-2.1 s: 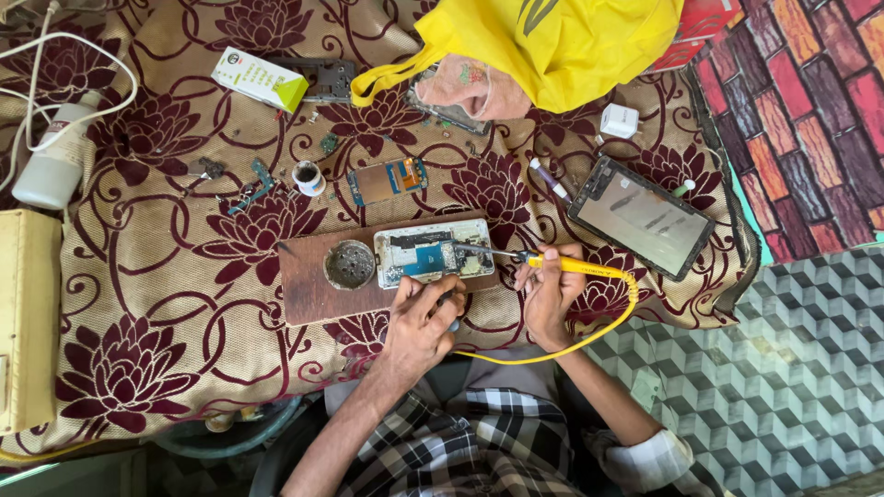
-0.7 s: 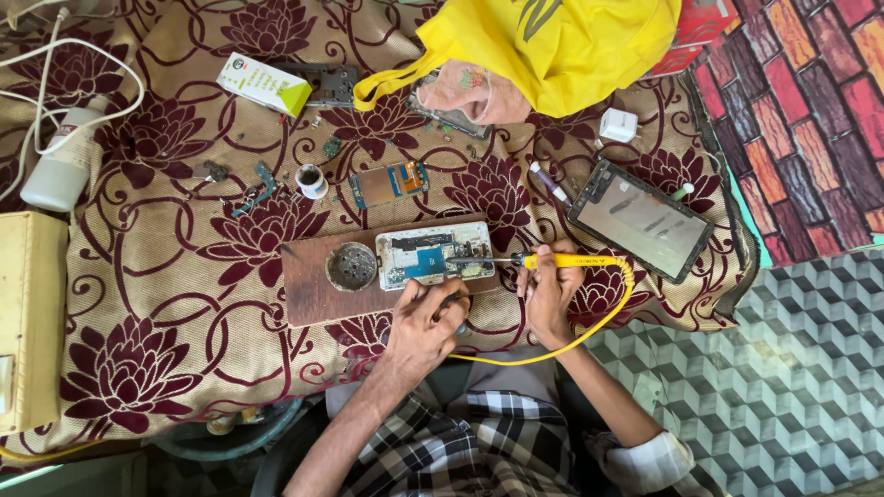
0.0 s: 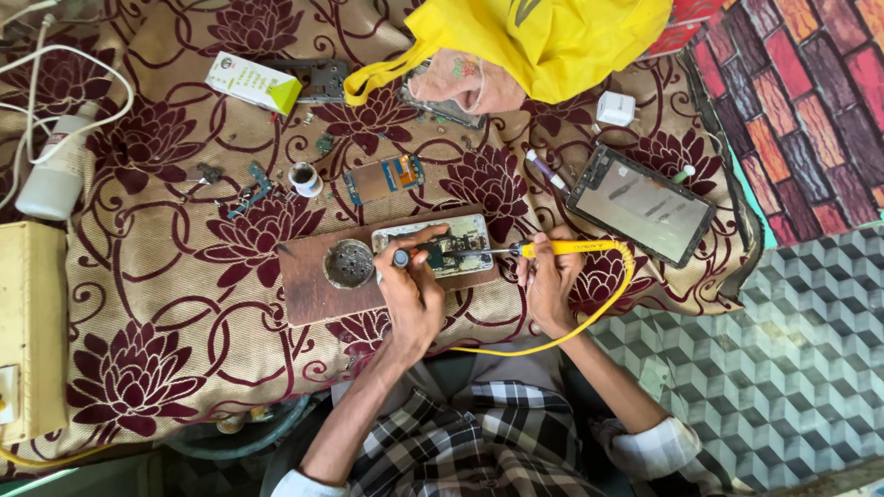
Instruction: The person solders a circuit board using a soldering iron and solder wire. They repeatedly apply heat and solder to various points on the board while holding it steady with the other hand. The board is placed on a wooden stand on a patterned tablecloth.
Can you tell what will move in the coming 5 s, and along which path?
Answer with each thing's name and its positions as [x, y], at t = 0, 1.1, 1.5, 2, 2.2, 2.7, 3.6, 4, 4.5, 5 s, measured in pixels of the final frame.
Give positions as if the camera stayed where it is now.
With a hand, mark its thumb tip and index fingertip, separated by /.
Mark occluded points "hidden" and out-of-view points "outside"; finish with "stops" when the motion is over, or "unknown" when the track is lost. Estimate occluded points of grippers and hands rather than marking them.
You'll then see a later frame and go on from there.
small screwdriver with gray cap: [402, 258] [418, 267] [408, 266] [396, 264] [391, 264] [392, 258] [417, 282] [392, 255] [396, 257] [399, 261]
left hand: [415, 260]/[407, 246] [422, 273]/[423, 249] [415, 263]/[416, 249] [411, 259]/[405, 256] [410, 257]/[404, 258] [411, 257]/[404, 254] [433, 292]/[425, 270] [409, 259]/[409, 252] [413, 264]/[412, 249] [416, 268]/[417, 254]

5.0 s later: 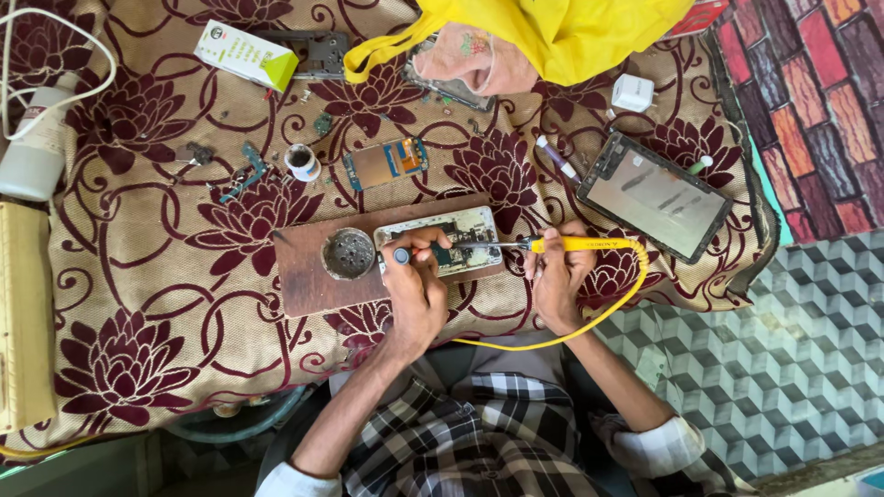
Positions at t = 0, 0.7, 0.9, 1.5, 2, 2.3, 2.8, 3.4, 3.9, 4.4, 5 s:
small screwdriver with gray cap: [402, 255] [413, 255] [413, 256] [414, 253] [419, 255] [421, 257] [425, 258] [429, 259] [413, 253] [396, 249] [395, 247]
left hand: [419, 263]/[421, 249] [421, 270]/[429, 244] [419, 268]/[430, 244] [421, 271]/[428, 246] [422, 270]/[432, 245] [424, 272]/[432, 249] [425, 271]/[438, 253] [427, 270]/[442, 250] [418, 258]/[429, 242] [413, 250]/[417, 241] [410, 255]/[413, 239]
right hand: [550, 232]/[546, 245] [553, 230]/[553, 246] [555, 234]/[552, 247] [559, 236]/[559, 248] [561, 241]/[561, 254] [569, 235]/[562, 246] [563, 236]/[565, 252] [563, 231]/[558, 244] stops

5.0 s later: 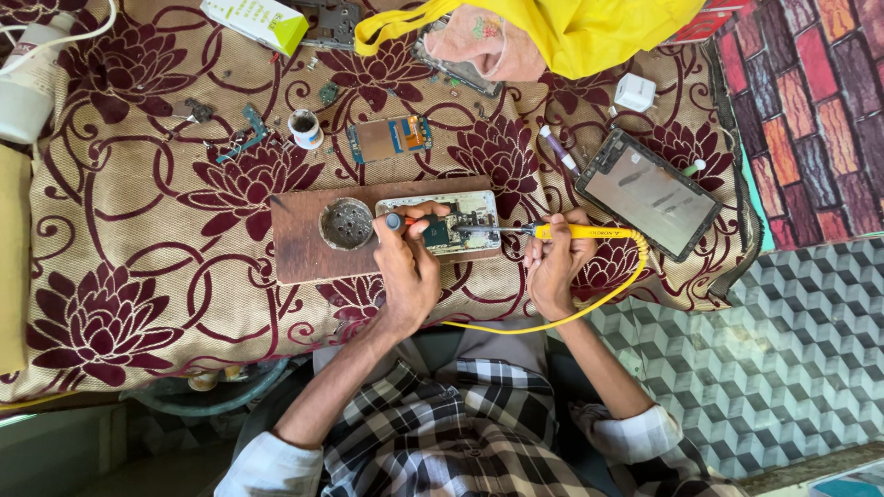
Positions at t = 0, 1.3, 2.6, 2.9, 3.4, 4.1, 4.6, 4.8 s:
small screwdriver with gray cap: [395, 221] [419, 230] [426, 233] stops
left hand: [409, 231]/[414, 214] [419, 241]/[432, 227] [423, 242]/[440, 227] stops

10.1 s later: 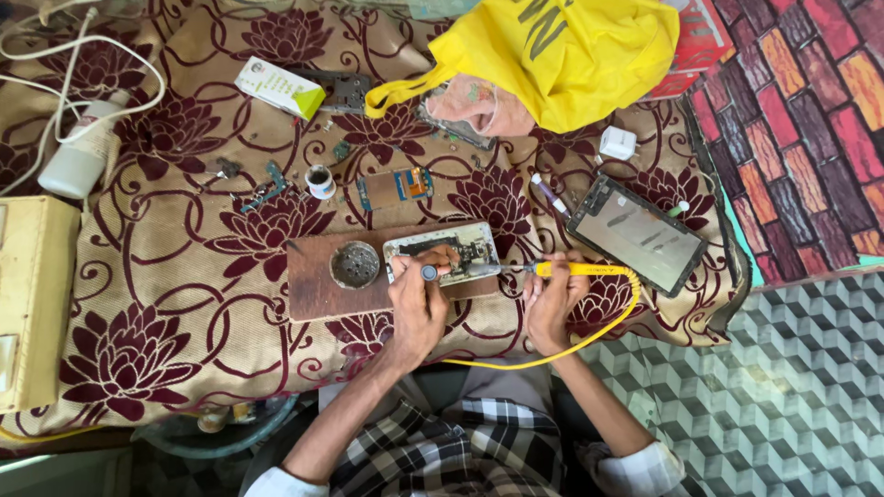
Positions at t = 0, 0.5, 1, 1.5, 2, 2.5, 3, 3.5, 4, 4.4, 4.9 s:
small screwdriver with gray cap: [430, 272] [430, 273] [428, 275] [430, 276] [428, 273] [423, 272] [410, 269] [408, 264] [411, 269] stops
left hand: [427, 272]/[442, 265] [426, 276]/[445, 259] [424, 277]/[444, 263] [425, 277]/[444, 262] [424, 279]/[443, 263] [423, 276]/[437, 261] [419, 268]/[429, 256] stops

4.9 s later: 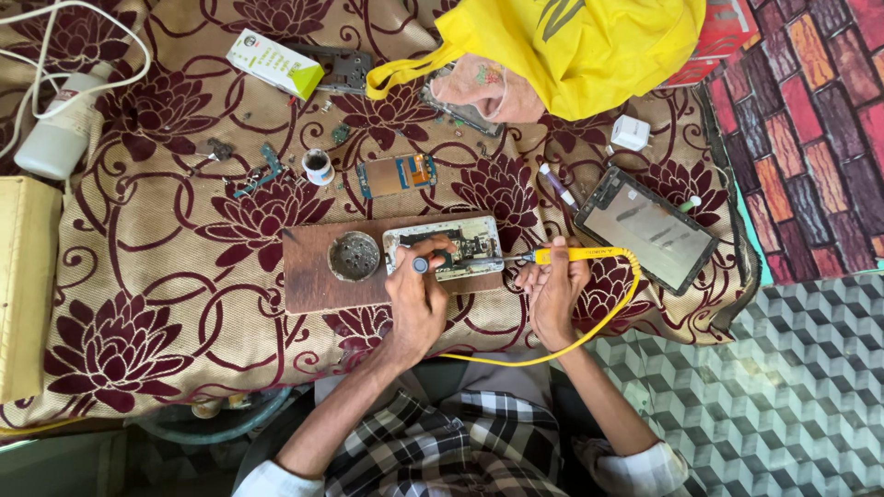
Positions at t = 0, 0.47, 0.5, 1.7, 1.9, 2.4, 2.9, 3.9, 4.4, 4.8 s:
left hand: [422, 271]/[440, 246] [423, 269]/[440, 246] [424, 269]/[440, 246] [421, 265]/[436, 244] [420, 268]/[439, 245] [421, 262]/[435, 239] [415, 260]/[426, 234] [417, 262]/[429, 237] [421, 264]/[432, 240] [428, 264]/[436, 242]

